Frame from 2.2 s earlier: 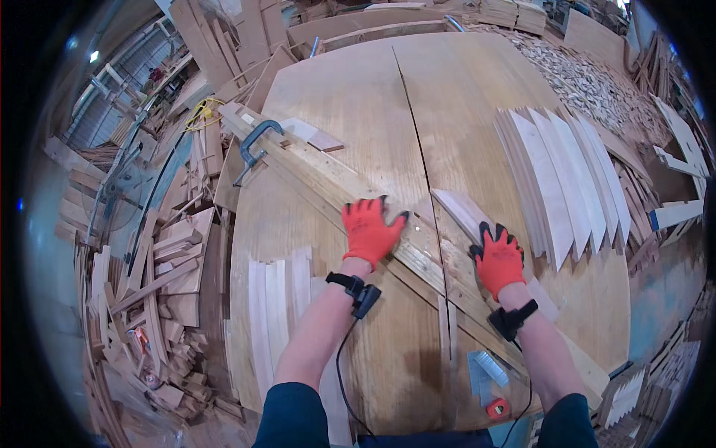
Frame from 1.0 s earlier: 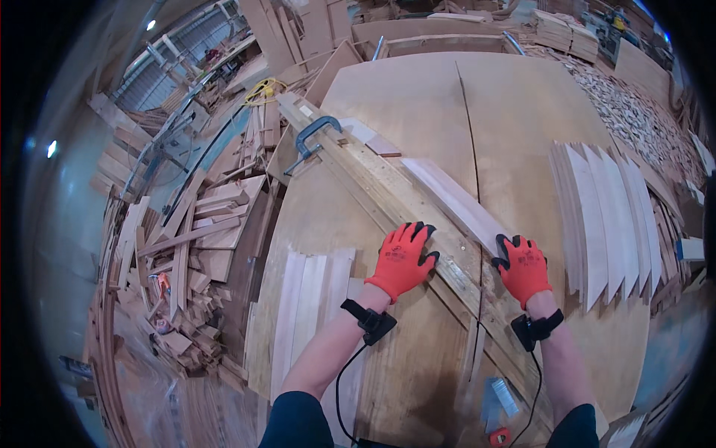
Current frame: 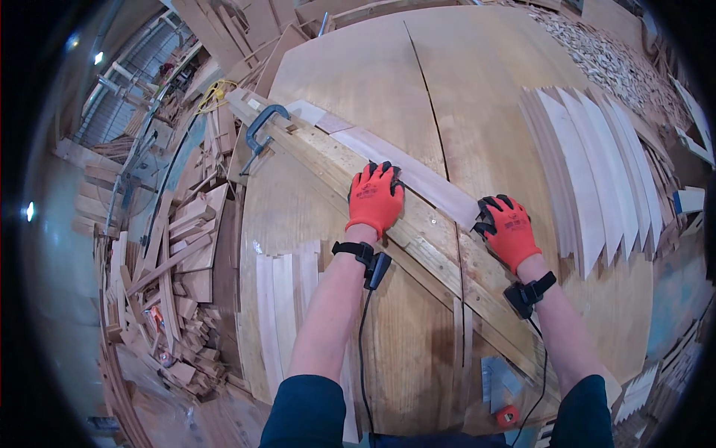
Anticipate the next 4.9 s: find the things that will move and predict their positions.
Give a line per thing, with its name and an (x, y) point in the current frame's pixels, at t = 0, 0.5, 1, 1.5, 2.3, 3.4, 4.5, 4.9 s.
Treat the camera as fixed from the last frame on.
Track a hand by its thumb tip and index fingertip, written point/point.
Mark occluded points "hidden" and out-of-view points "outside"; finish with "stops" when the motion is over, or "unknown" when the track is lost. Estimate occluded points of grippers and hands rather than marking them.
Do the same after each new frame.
pale pink wooden plank: (412, 175) (398, 158) (375, 141) (382, 131) (386, 141) (399, 149) (386, 149) (409, 149)
whitish wooden plank: (284, 314) (284, 314) (284, 314) (284, 314) (284, 314) (284, 314) (284, 314) (295, 243)
plywood sliding saw table with fence: (450, 202) (433, 190) (406, 161) (413, 153) (412, 164) (428, 168) (419, 178) (419, 178)
left hand: (398, 186)/(389, 167) (384, 166)/(378, 152) (370, 150)/(366, 140) (379, 138)/(376, 132) (380, 149)/(376, 142) (395, 158)/(389, 150) (379, 165)/(374, 155) (311, 235)/(288, 218)
right hand: (482, 232)/(484, 204) (474, 242)/(483, 226) (442, 212)/(454, 205) (449, 191)/(458, 184) (441, 195)/(456, 191) (432, 180)/(447, 167) (406, 172)/(414, 156) (417, 174)/(424, 158)

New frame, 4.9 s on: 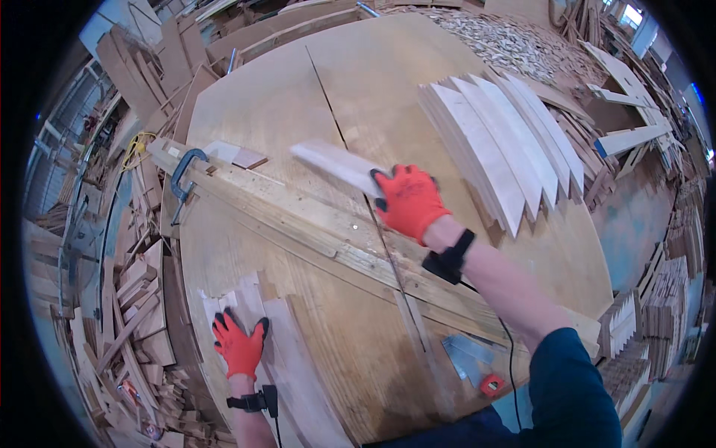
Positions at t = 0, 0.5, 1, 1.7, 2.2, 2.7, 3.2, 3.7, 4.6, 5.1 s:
pale pink wooden plank: (364, 176) (518, 154) (511, 154) stops
whitish wooden plank: (255, 364) (256, 364) (276, 289) (441, 218) (443, 222) (442, 217) (440, 211) (434, 212) (409, 225) (402, 232)
plywood sliding saw table with fence: (365, 202) (365, 202) (365, 202) (365, 202) (365, 202) (374, 197) (374, 192) (371, 194) (338, 207) (331, 208)
left hand: (262, 326)/(223, 312) (259, 337)/(228, 326) (249, 275)/(258, 289) (326, 228)/(311, 206) (319, 220)/(312, 204) (317, 212)/(307, 195) (318, 199)/(311, 182) (315, 197)/(309, 180) (284, 205)/(279, 185) (275, 201)/(271, 185)
right hand: (381, 207)/(383, 180) (510, 189)/(518, 162) (341, 347)/(340, 285) (463, 247)/(461, 217) (463, 245)/(458, 223) (459, 241)/(458, 220) (453, 241)/(453, 220) (442, 240)/(446, 221) (409, 251)/(412, 232) (402, 251)/(408, 230)

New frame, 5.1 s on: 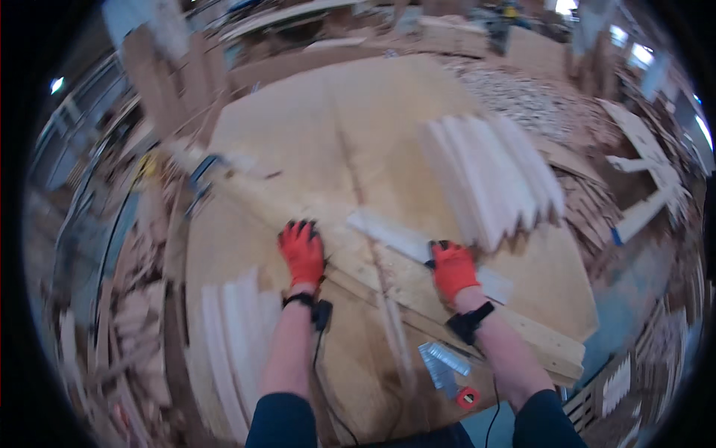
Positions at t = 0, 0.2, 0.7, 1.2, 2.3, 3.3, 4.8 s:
whitish wooden plank: (431, 254) (426, 254) (428, 240) (454, 253) (346, 205) (335, 204) (326, 216)
small triangular wood offcut: hidden (354, 223) (354, 223) (385, 210) hidden hidden hidden
plywood sliding saw table with fence: (367, 233) (364, 232) (374, 226) (374, 226) (374, 226) (374, 226) (362, 262)
left hand: (315, 238)/(310, 224) (316, 241)/(309, 227) (339, 231)/(321, 216) (388, 230)/(379, 208) (340, 222)/(332, 205) (324, 219)/(318, 205) (324, 235)/(321, 219)
right hand: (434, 265)/(436, 245) (437, 263)/(441, 236) (437, 271)/(443, 245) (491, 308)/(508, 274) (415, 239)/(410, 219) (411, 255)/(412, 245) (403, 299)/(412, 297)

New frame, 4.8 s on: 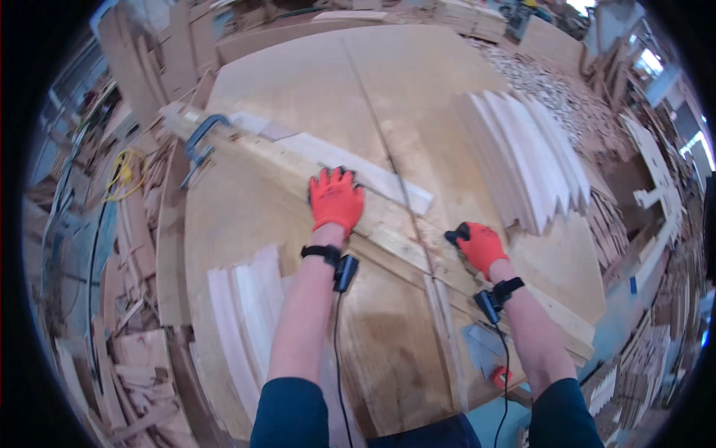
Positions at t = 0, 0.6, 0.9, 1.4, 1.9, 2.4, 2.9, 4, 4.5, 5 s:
whitish wooden plank: (356, 168) (350, 177) (349, 180) (356, 178) (339, 171) (344, 173) (413, 155) (515, 139) (532, 152) (532, 152)
left hand: (358, 188)/(349, 174) (351, 197)/(338, 179) (345, 196)/(333, 180) (349, 198)/(335, 181) (345, 190)/(333, 177) (347, 190)/(337, 181) (341, 194)/(334, 184) (351, 194)/(341, 182) (289, 310)/(241, 289) (216, 309)/(180, 291)
right hand: (455, 240)/(462, 236) (449, 249)/(457, 247) (445, 250)/(455, 247) (419, 218)/(432, 204) (408, 175)/(412, 143) (377, 203)/(376, 173) (433, 185)/(439, 153) (509, 171)/(524, 138) (494, 185)/(496, 143) (480, 311)/(471, 282)

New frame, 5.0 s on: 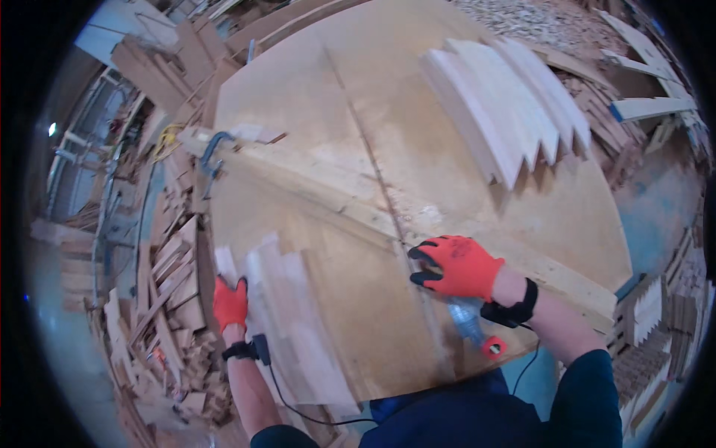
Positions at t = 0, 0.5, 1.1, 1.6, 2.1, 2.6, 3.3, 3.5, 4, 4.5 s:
pinkish wooden plank: (235, 305) (363, 189) (450, 189) (439, 185) (437, 179) (434, 187) (437, 191) (438, 194) (431, 206) (421, 218)
plywood sliding saw table with fence: (378, 179) (378, 179) (378, 179) (378, 179) (379, 167) (379, 170) (382, 171) (382, 175) (373, 182) (364, 191)
left hand: (243, 281)/(217, 274) (313, 182)/(312, 167) (336, 189)/(331, 175) (333, 189)/(329, 174) (332, 183)/(327, 169) (334, 178)/(329, 166) (337, 179)/(332, 166) (338, 181)/(334, 169) (331, 187)/(325, 172) (323, 193)/(320, 178)
right hand: (417, 281)/(417, 253) (390, 228)/(404, 174) (454, 206)/(454, 179) (450, 202)/(445, 185) (450, 199)/(448, 180) (441, 205)/(445, 186) (440, 204)/(447, 188) (439, 205)/(447, 188) (426, 215)/(431, 198) (413, 225)/(422, 205)

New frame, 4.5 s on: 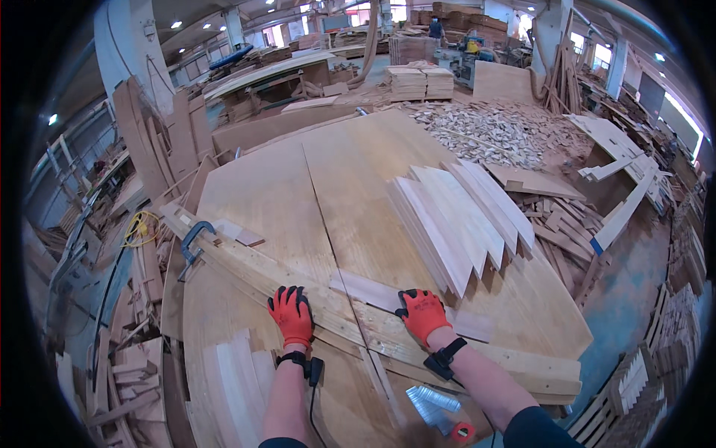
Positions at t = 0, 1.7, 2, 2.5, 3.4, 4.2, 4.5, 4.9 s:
pinkish wooden plank: (409, 306) (419, 303) (419, 303) (419, 300) (320, 269) (314, 275) stops
small triangular wood offcut: (337, 281) (363, 338) hidden hidden hidden hidden hidden hidden
left hand: (304, 303)/(300, 289) (368, 356)/(359, 324) (333, 361)/(311, 330) (321, 367)/(307, 344) (346, 330)/(331, 307) (316, 292)/(306, 277) (317, 291)/(307, 277) (307, 290)/(300, 277)
right hand: (403, 318)/(406, 296) (379, 336)/(388, 330) (384, 218)/(378, 232) (420, 323)/(434, 289) (334, 285)/(332, 269) (387, 291)/(401, 297) (382, 294)/(393, 300) (382, 325)/(391, 324)

